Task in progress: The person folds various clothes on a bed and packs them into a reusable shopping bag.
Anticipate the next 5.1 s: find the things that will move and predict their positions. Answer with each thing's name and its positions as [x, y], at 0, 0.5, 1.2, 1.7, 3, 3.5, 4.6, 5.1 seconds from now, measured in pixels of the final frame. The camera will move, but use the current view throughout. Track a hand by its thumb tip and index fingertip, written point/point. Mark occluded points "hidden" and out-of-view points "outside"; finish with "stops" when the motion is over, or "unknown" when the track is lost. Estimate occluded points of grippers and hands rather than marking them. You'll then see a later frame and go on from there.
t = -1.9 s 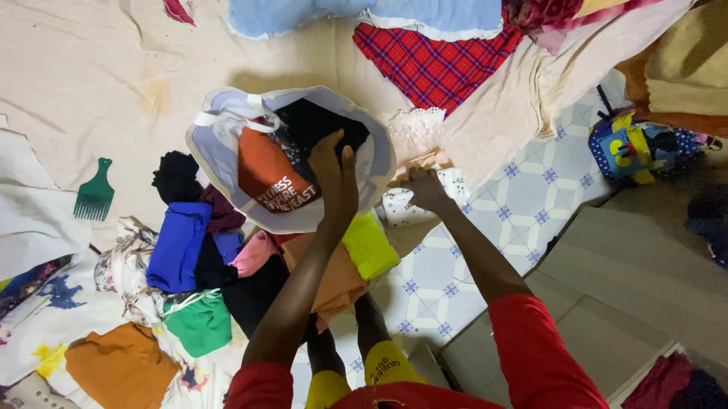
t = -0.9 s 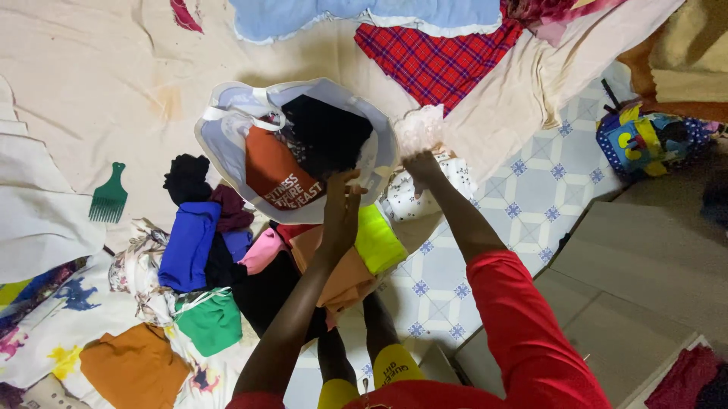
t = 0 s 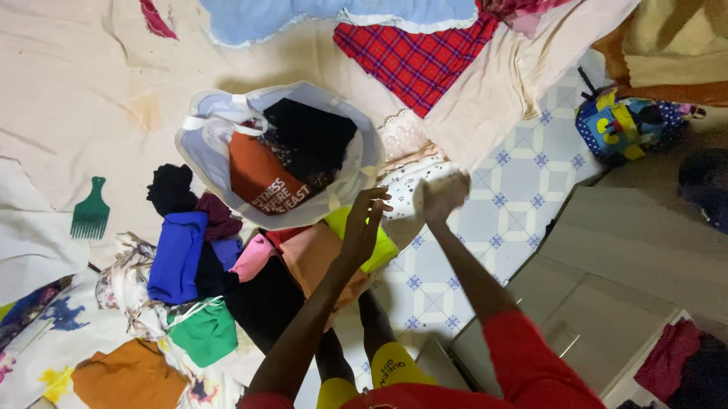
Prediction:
white star-print garment: [416, 186] [422, 184] [413, 187] [317, 174] [322, 144] [328, 158] [329, 165] [326, 150]
blue and white reusable shopping bag: [279, 155] [279, 155] [279, 155] [279, 155] [270, 166] [270, 164] [279, 173] [270, 166]
left hand: [380, 201]/[386, 192] [401, 198]/[406, 192] [373, 185]/[385, 166] [301, 164]/[304, 157] [340, 151]/[327, 125] [312, 130]/[295, 119] [338, 174]/[339, 139] [346, 157]/[336, 133]
right hand: [422, 182]/[454, 171] [414, 188]/[416, 198] [431, 199]/[428, 165] [360, 126]/[382, 97] [323, 93]/[327, 85] [321, 92]/[324, 85] [363, 156]/[383, 166] [365, 149]/[380, 167]

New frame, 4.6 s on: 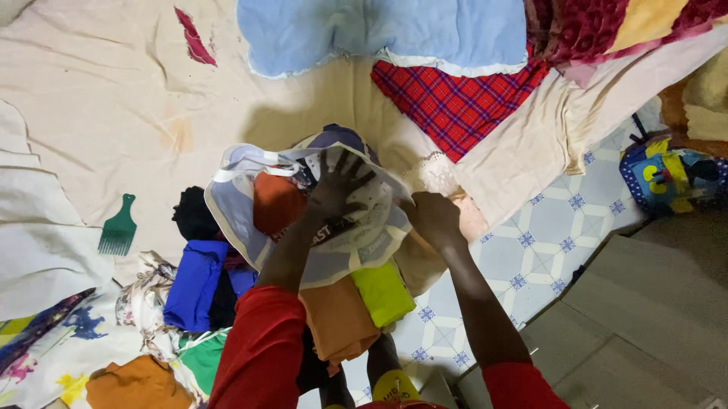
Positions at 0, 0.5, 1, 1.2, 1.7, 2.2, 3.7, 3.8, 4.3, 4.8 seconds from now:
white star-print garment: [357, 191] [357, 173] [343, 160] [347, 164] [333, 153] stops
pale pink lace-trimmed garment: [461, 207] [461, 207] [461, 207] [443, 221] [459, 220] [411, 281] [343, 263] [325, 258] [328, 185] [306, 164]
blue and white reusable shopping bag: [309, 209] [301, 202] [304, 187] [304, 187] [304, 187] [304, 187] [304, 187] [304, 187] [329, 171] [315, 183]
left hand: [366, 206]/[371, 171] [375, 187]/[368, 162] [380, 176]/[348, 150] [381, 178]/[349, 157] [394, 201]/[384, 178] [384, 186]/[413, 173] [332, 220]/[353, 204] [319, 212]/[339, 195] [275, 135]/[282, 134] [102, 110]/[143, 90]
right hand: [395, 200]/[415, 210] [399, 195]/[412, 213] [464, 213]/[478, 221] [453, 209]/[468, 223] [462, 202]/[483, 189] [365, 272]/[394, 254] [379, 225]/[381, 201] [357, 224]/[369, 188] [336, 166]/[355, 143] [322, 162]/[319, 139]

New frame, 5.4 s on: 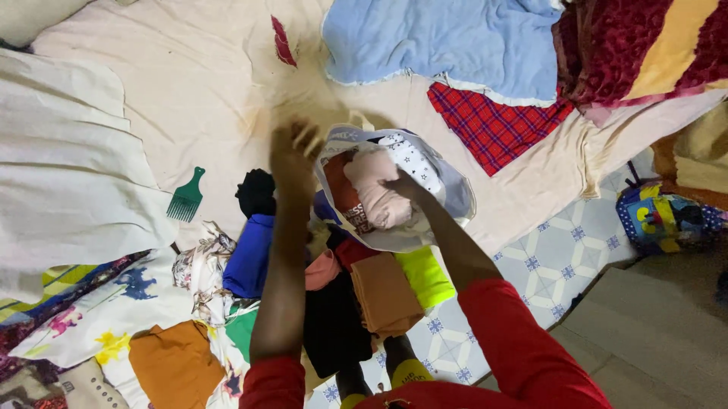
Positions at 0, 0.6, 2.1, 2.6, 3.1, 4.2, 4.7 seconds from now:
pale pink lace-trimmed garment: [377, 186] [371, 177] [366, 172] stops
royal blue garment: [248, 256] [248, 256] [259, 238] [265, 234] [277, 242] [334, 236] [387, 218]
blue and white reusable shopping bag: [392, 187] [391, 190] [390, 167] stops
left hand: [286, 130]/[299, 124] [360, 243]/[366, 234] [276, 242]/[248, 234] [261, 239]/[254, 233] [245, 247]/[251, 244] [259, 222]/[280, 214] [362, 210]/[376, 194]
right hand: [374, 179]/[393, 161] [350, 209]/[345, 180] [364, 200]/[348, 208] [279, 232]/[283, 232] [290, 231]/[294, 230] [394, 209]/[378, 204] [396, 225]/[411, 189]

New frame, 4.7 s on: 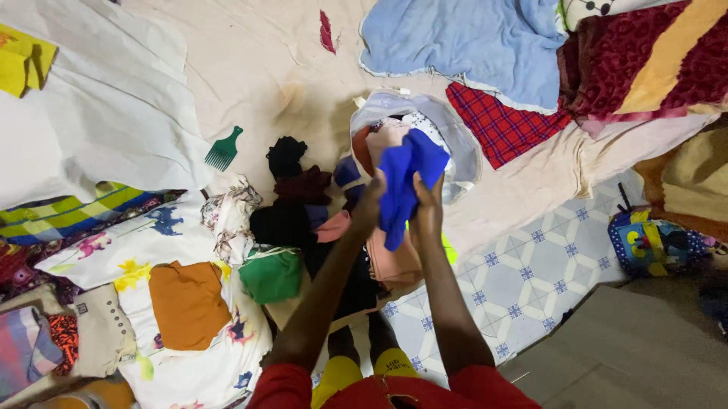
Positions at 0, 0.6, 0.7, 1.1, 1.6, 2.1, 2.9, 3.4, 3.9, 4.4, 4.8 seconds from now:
royal blue garment: [406, 182] [417, 175] [414, 178] [409, 177] [366, 175] [360, 184] [363, 165] [361, 183] [376, 162] stops
maroon garment: [303, 186] [303, 186] [303, 186] [303, 186] [303, 186] [303, 186] [303, 186] [303, 186] [299, 193] [311, 172] [321, 168]
blue and white reusable shopping bag: [414, 143] [414, 143] [414, 143] [414, 143] [403, 167] [406, 164] [415, 163] [410, 162] [422, 154] stops
left hand: [383, 175]/[396, 168] [422, 179]/[412, 163] [415, 172]/[403, 158] [388, 151]/[372, 134] [344, 173]/[328, 165] [341, 175]/[335, 162] [350, 177]/[344, 162] [345, 177]/[343, 161] [304, 211]/[301, 192] [297, 185]/[289, 175] [293, 180]/[297, 168]
right hand: [417, 176]/[431, 154] [423, 193]/[430, 163] [418, 192]/[422, 163] [418, 167]/[420, 164] [370, 171]/[372, 151] [360, 171]/[357, 167] [356, 188]/[352, 165] [358, 187]/[353, 165] [400, 157]/[394, 153] [360, 207]/[353, 203] [378, 190]/[367, 199]

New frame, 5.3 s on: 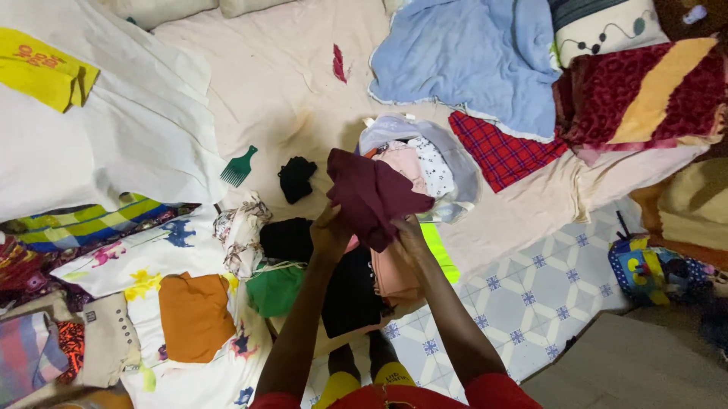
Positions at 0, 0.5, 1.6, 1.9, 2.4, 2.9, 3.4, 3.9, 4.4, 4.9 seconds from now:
maroon garment: [373, 197] [390, 214] [368, 206] [365, 208] [385, 205] [359, 233] [367, 225] [459, 220] [512, 235] [482, 224]
left hand: [334, 208]/[345, 192] [366, 213]/[370, 193] [381, 232]/[393, 205] [385, 234]/[392, 210] [385, 255]/[391, 240] [338, 216]/[336, 196] [359, 224]/[360, 211] [437, 209]/[433, 200] [469, 209]/[471, 210] [468, 203]/[468, 203]
right hand: [395, 213]/[394, 197] [404, 213]/[409, 198] [404, 208]/[414, 175] [418, 200]/[407, 181] [405, 202]/[404, 191] [363, 232]/[362, 213] [400, 217]/[397, 201] [498, 215]/[497, 200] [529, 227]/[538, 226] [530, 210]/[530, 208]

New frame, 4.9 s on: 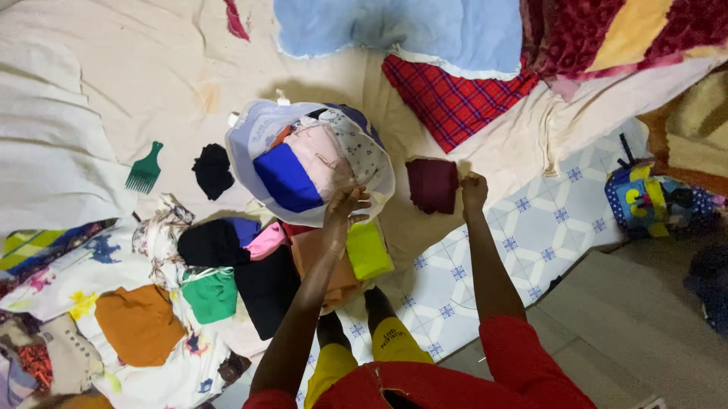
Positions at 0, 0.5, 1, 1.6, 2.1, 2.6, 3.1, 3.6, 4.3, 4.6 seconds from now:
small folded black garment: [212, 244] [212, 244] [212, 244] [212, 244] [212, 244] [195, 237] [194, 228] [246, 216] [203, 243] [274, 240]
left hand: [354, 192]/[363, 187] [327, 201]/[335, 196] [276, 223]/[286, 218] [218, 239]/[229, 233] [173, 260]/[187, 253] [158, 267]/[172, 260] [147, 265]/[159, 259] [155, 243]/[189, 224] [200, 241]/[218, 231] [249, 233]/[255, 217]
right hand: [467, 170]/[468, 168] [433, 144]/[423, 151] [354, 169]/[359, 194] [263, 207]/[268, 216] [221, 236]/[220, 226] [187, 231]/[199, 197] [203, 238]/[210, 216] [268, 229]/[266, 213] [216, 269]/[215, 235] [282, 232]/[289, 219]

